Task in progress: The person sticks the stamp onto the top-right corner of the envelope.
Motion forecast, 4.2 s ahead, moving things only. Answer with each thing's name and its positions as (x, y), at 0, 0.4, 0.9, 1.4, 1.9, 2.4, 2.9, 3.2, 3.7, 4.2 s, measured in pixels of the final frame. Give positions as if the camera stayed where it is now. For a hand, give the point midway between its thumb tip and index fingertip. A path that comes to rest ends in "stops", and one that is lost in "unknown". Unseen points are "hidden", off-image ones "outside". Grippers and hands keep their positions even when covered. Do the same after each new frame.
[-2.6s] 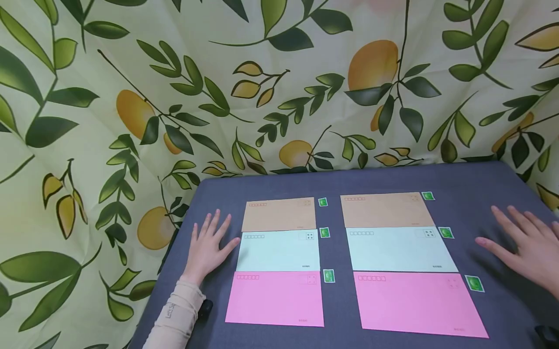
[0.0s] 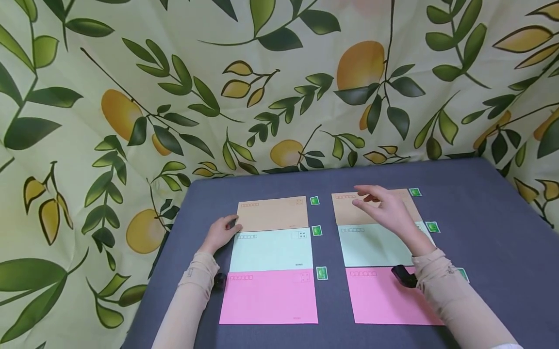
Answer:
green postage stamp: (314, 201) (314, 201) (314, 201) (314, 201) (314, 201) (314, 200) (313, 200) (313, 202) (310, 197) (298, 198)
right hand: (358, 195) (343, 193) (327, 188) (320, 195) (319, 199) (319, 199) (320, 199) (320, 199) (318, 196) (307, 195)

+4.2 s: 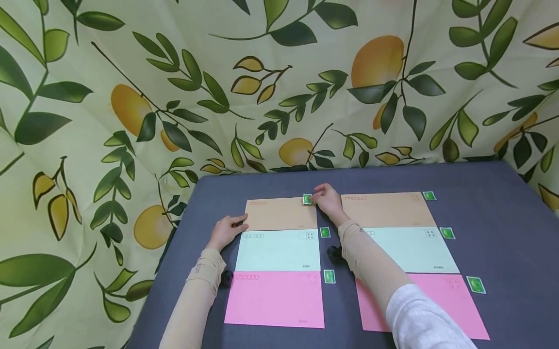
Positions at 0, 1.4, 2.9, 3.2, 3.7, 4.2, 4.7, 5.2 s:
left hand: (249, 222) (248, 221) (248, 222) (248, 222) (248, 221) (249, 221) (249, 219) (265, 210)
right hand: (316, 195) (312, 195) (305, 202) (304, 202) (304, 202) (304, 201) (309, 192) (314, 185)

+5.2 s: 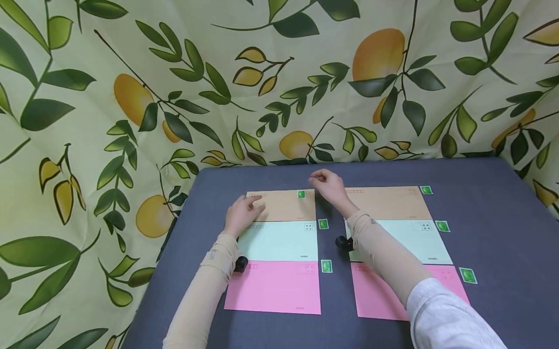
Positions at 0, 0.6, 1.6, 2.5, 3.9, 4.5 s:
green postage stamp: (426, 190) (426, 190) hidden (426, 188) (426, 184) (412, 189)
left hand: (265, 202) (313, 193) (359, 206) stops
right hand: (314, 178) (347, 176) (421, 183) (442, 187) (435, 182) (421, 187)

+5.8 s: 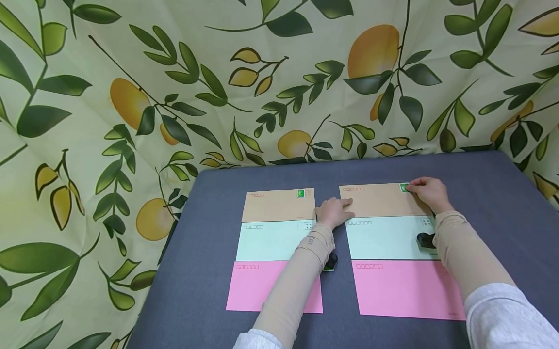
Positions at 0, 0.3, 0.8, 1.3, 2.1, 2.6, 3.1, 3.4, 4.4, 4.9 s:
right hand: (415, 187) (415, 187) (415, 187) (414, 187) (410, 188) (411, 188) (411, 189) (411, 186) (387, 180) (358, 190)

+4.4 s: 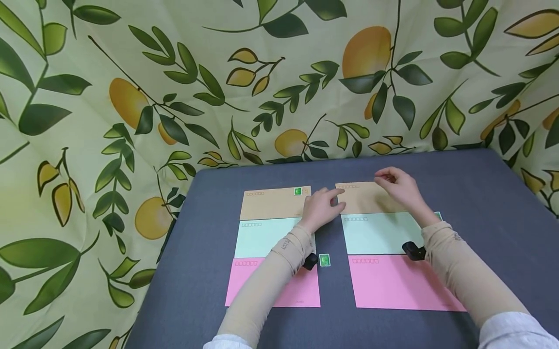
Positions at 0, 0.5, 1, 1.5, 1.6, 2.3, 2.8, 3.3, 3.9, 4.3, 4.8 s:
left hand: (349, 197) (329, 195) (305, 201) (285, 221) (280, 225) (254, 239) (243, 245) stops
right hand: (381, 177) (354, 186) (332, 204) (318, 214) (317, 216) (322, 215) (323, 215) (325, 215) stops

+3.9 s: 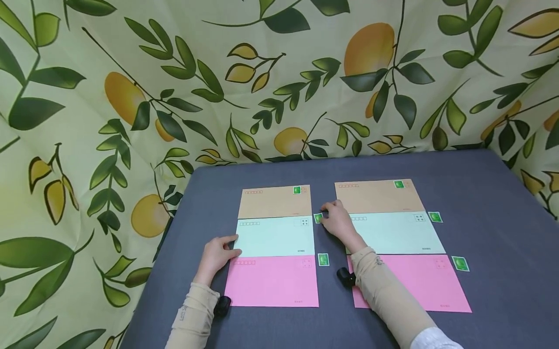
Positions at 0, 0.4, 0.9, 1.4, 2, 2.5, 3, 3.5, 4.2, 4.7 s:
green postage stamp: (319, 218) (319, 219) (319, 218) (318, 219) (312, 214) (305, 215) (301, 218) (300, 221) stops
right hand: (324, 216) (325, 218) (325, 219) (325, 219) (317, 216) (309, 217) (305, 216) stops

